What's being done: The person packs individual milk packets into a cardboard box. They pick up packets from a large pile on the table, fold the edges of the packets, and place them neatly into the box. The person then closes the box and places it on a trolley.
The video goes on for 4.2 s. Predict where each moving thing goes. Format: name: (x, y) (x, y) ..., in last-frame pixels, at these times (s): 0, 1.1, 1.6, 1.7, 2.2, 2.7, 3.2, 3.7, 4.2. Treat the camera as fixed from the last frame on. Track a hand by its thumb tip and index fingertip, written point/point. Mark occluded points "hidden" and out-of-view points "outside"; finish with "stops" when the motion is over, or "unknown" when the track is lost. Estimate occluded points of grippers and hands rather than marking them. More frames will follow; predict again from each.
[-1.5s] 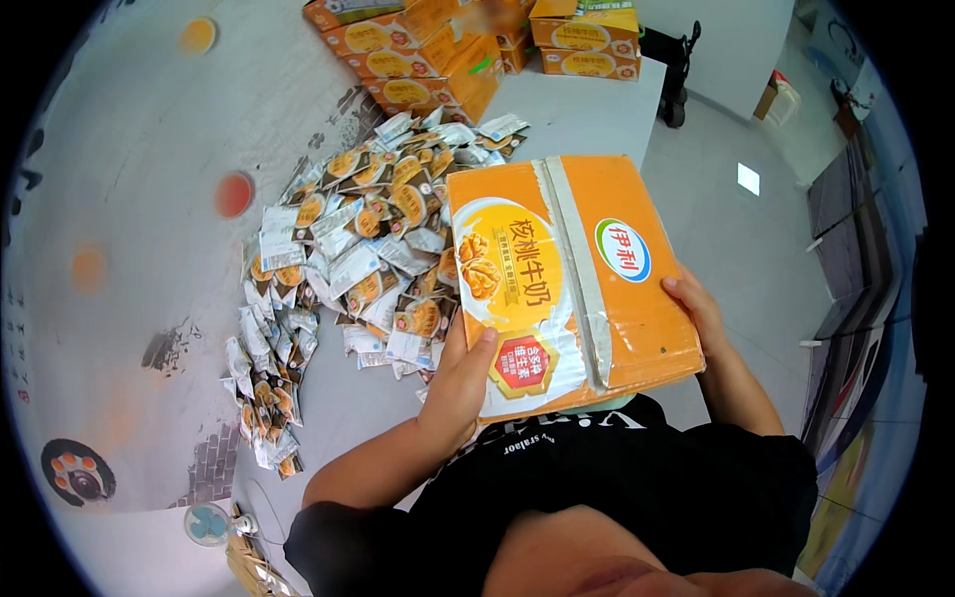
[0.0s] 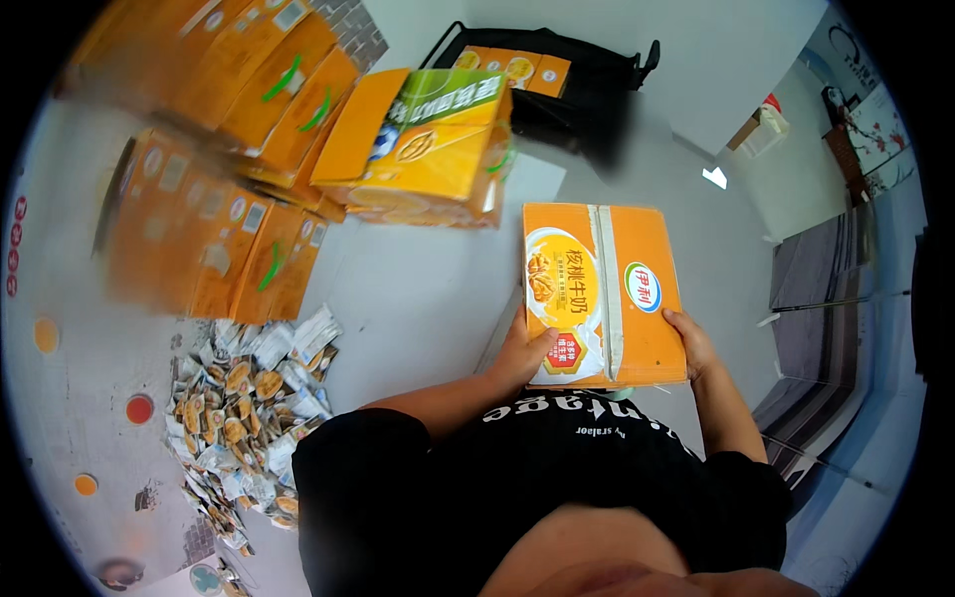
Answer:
taped orange milk carton: (601, 296) (617, 79) (596, 61) (593, 62) (597, 75) (590, 87) stops
left hand: (555, 329)/(544, 305) (593, 91)/(583, 90) (571, 70)/(567, 70) (570, 68)/(565, 70) (576, 83)/(567, 83) (575, 122)/(568, 123) (570, 138)/(566, 144) (570, 132)/(565, 134) (586, 178)/(579, 188)
right hand: (668, 307)/(650, 306) (654, 99)/(646, 106) (625, 83)/(621, 91) (623, 87)/(618, 94) (627, 108)/(625, 113) (607, 128)/(615, 137) (581, 142)/(585, 147) (587, 133)/(591, 139) (618, 108)/(623, 112)

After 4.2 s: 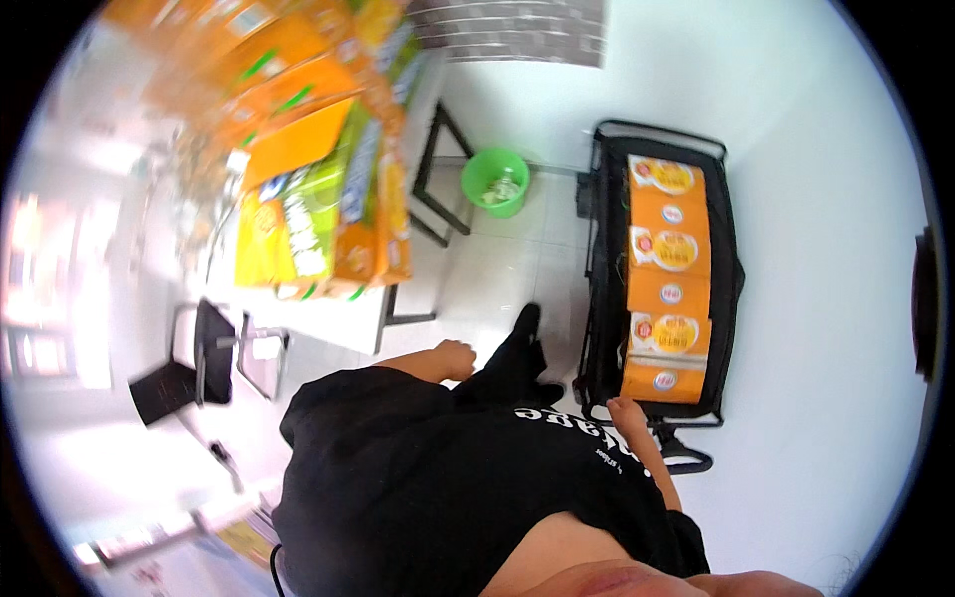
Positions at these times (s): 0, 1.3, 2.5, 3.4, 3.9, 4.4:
orange and green carton with soccer print: (306, 201) (268, 190) (185, 227) hidden hidden hidden
left hand: (470, 371)/(465, 364) (311, 420)/(318, 422) (243, 392)/(251, 397) (207, 367)/(206, 365) (202, 370)/(205, 369) unknown
right hand: (608, 402)/(612, 407) (212, 242)/(207, 240) (136, 232)/(138, 233) (295, 351)/(302, 351) (333, 324)/(341, 318) (350, 309)/(357, 304)

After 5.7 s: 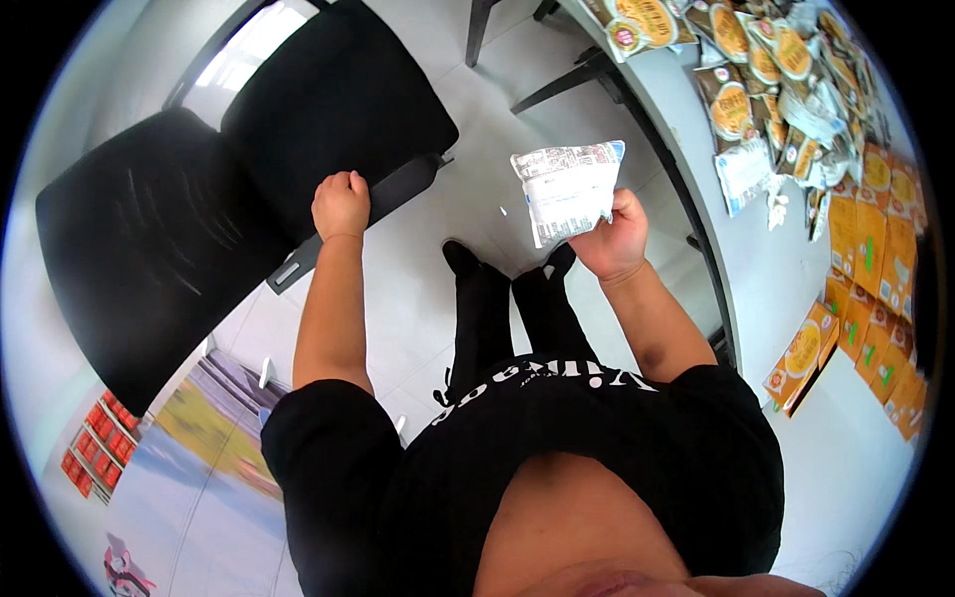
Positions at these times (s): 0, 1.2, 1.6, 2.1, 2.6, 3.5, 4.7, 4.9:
brown and white milk packet: (569, 190) (695, 305) (743, 276) (826, 151) (780, 46) outside stops
left hand: (356, 173)/(351, 182) (665, 319)/(659, 287) (446, 292)/(447, 293) (451, 140)/(448, 147) (454, 25)/(443, 24) unknown
right hand: (607, 198)/(570, 163) (702, 330)/(707, 276) (752, 281)/(742, 266) (846, 178)/(835, 165) (793, 91)/(778, 79) (712, 68)/(700, 66) outside outside

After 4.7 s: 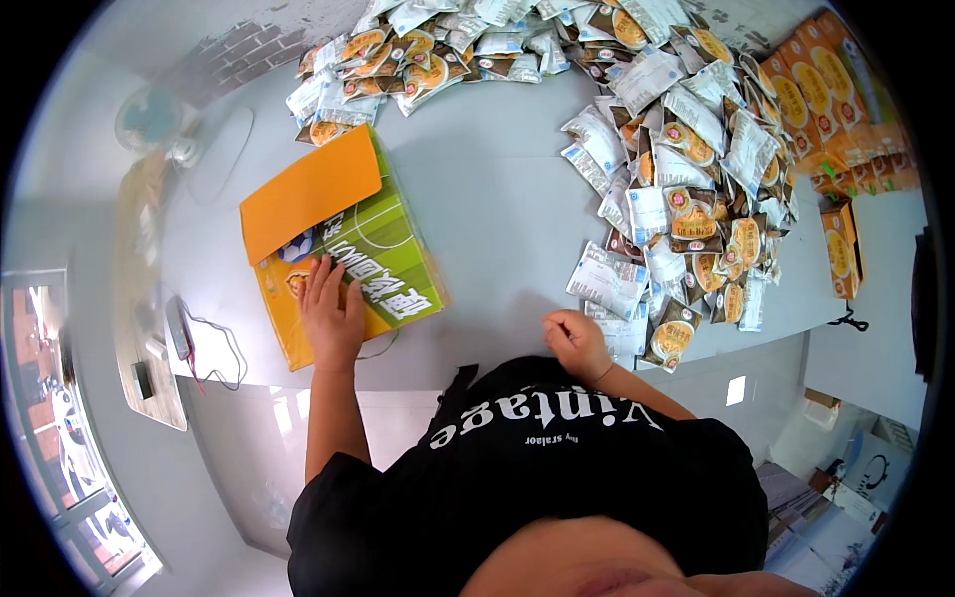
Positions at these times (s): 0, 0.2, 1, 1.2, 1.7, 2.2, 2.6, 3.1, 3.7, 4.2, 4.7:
orange and green carton with soccer print: (340, 246) (345, 245) (355, 305) (333, 310) (272, 335) (268, 325) (325, 318) (326, 286) (312, 263) (311, 264) (305, 260)
left hand: (353, 284)/(341, 266) (349, 288)/(340, 275) (393, 324)/(354, 294) (350, 331)/(312, 308) (219, 445)/(206, 392) (266, 377)/(239, 353) (326, 356)/(308, 333) (315, 285)/(301, 265) (312, 241)/(283, 224) (334, 223)/(289, 205) (304, 205)/(261, 175)
right hand: (547, 328)/(547, 325) (531, 347)/(529, 342) (544, 346)/(543, 339) (557, 355)/(556, 349) (557, 360)/(558, 358) (559, 363)/(560, 361) (557, 367)/(557, 365) (549, 365)/(550, 362) (547, 370)/(551, 367) stops

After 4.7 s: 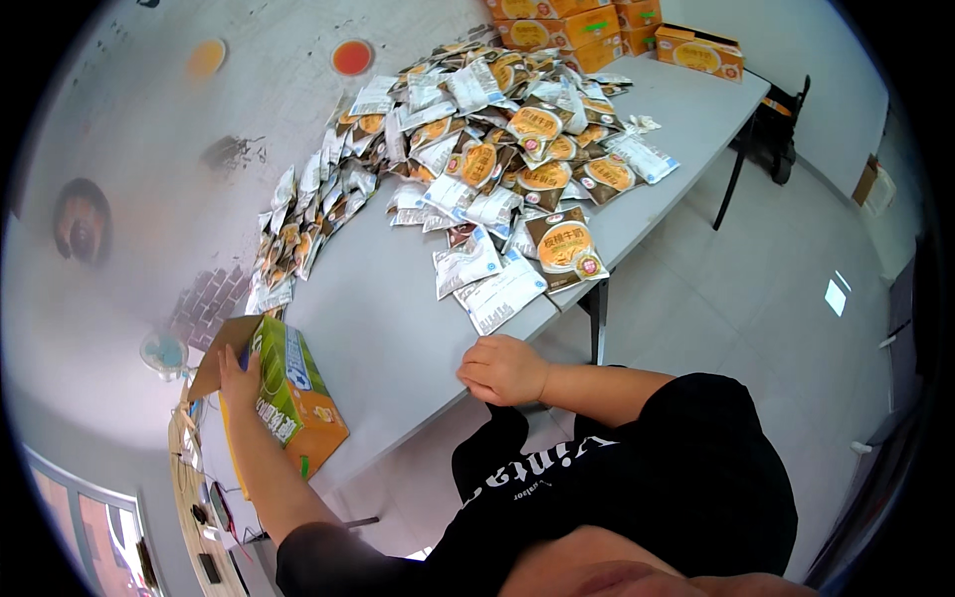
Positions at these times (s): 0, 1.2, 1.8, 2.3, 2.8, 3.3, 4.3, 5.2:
left hand: (253, 355)/(225, 345) (282, 340)/(266, 318) (285, 336)/(268, 321) (281, 384)/(268, 385) (264, 438)/(253, 440) (234, 430)/(250, 428) (349, 388)/(343, 375) (288, 435)/(288, 437)
right hand: (474, 384)/(473, 378) (479, 387)/(469, 378) (488, 392)/(478, 384) (481, 378)/(478, 375) (482, 368)/(476, 367) (480, 370)/(476, 369) (425, 385)/(416, 375) (344, 426)/(311, 419)

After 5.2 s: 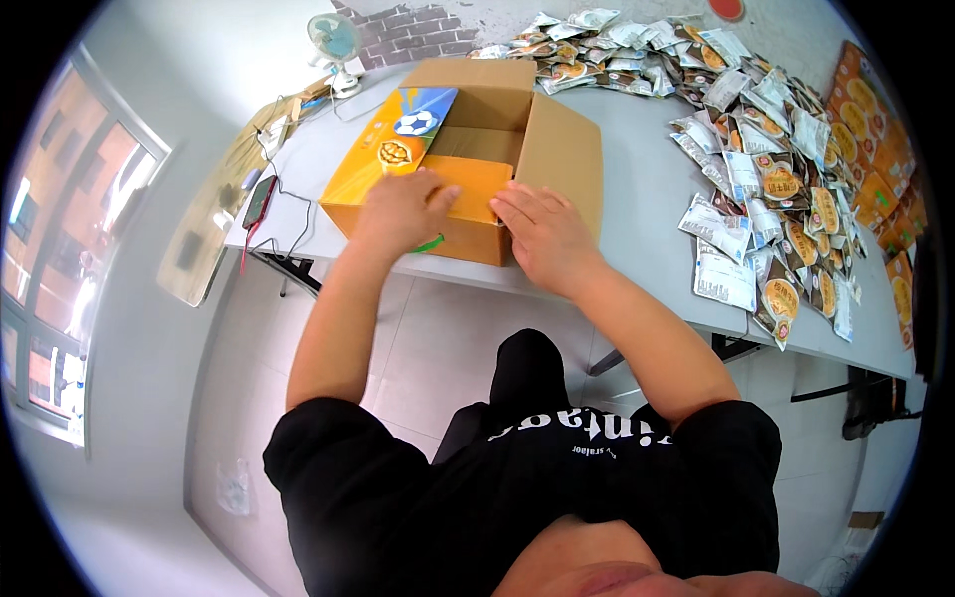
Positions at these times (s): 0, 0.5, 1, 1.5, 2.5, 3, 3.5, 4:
orange and green carton with soccer print: (448, 164) (450, 166) (447, 167) (444, 171) (445, 170) (443, 180) (457, 173) (456, 190)
left hand: (452, 192)/(441, 194) (407, 197)/(386, 165) (324, 141)/(321, 115) (320, 195)/(325, 204) (421, 109)/(418, 119) (423, 309)/(419, 304) (492, 238)/(472, 192) (488, 279)/(446, 271)
right hand: (517, 236)/(496, 202) (517, 247)/(504, 207) (514, 251)/(502, 211) (512, 252)/(501, 210) (514, 259)/(506, 203) (515, 256)/(505, 205) (522, 251)/(511, 199) (525, 163)/(529, 133)

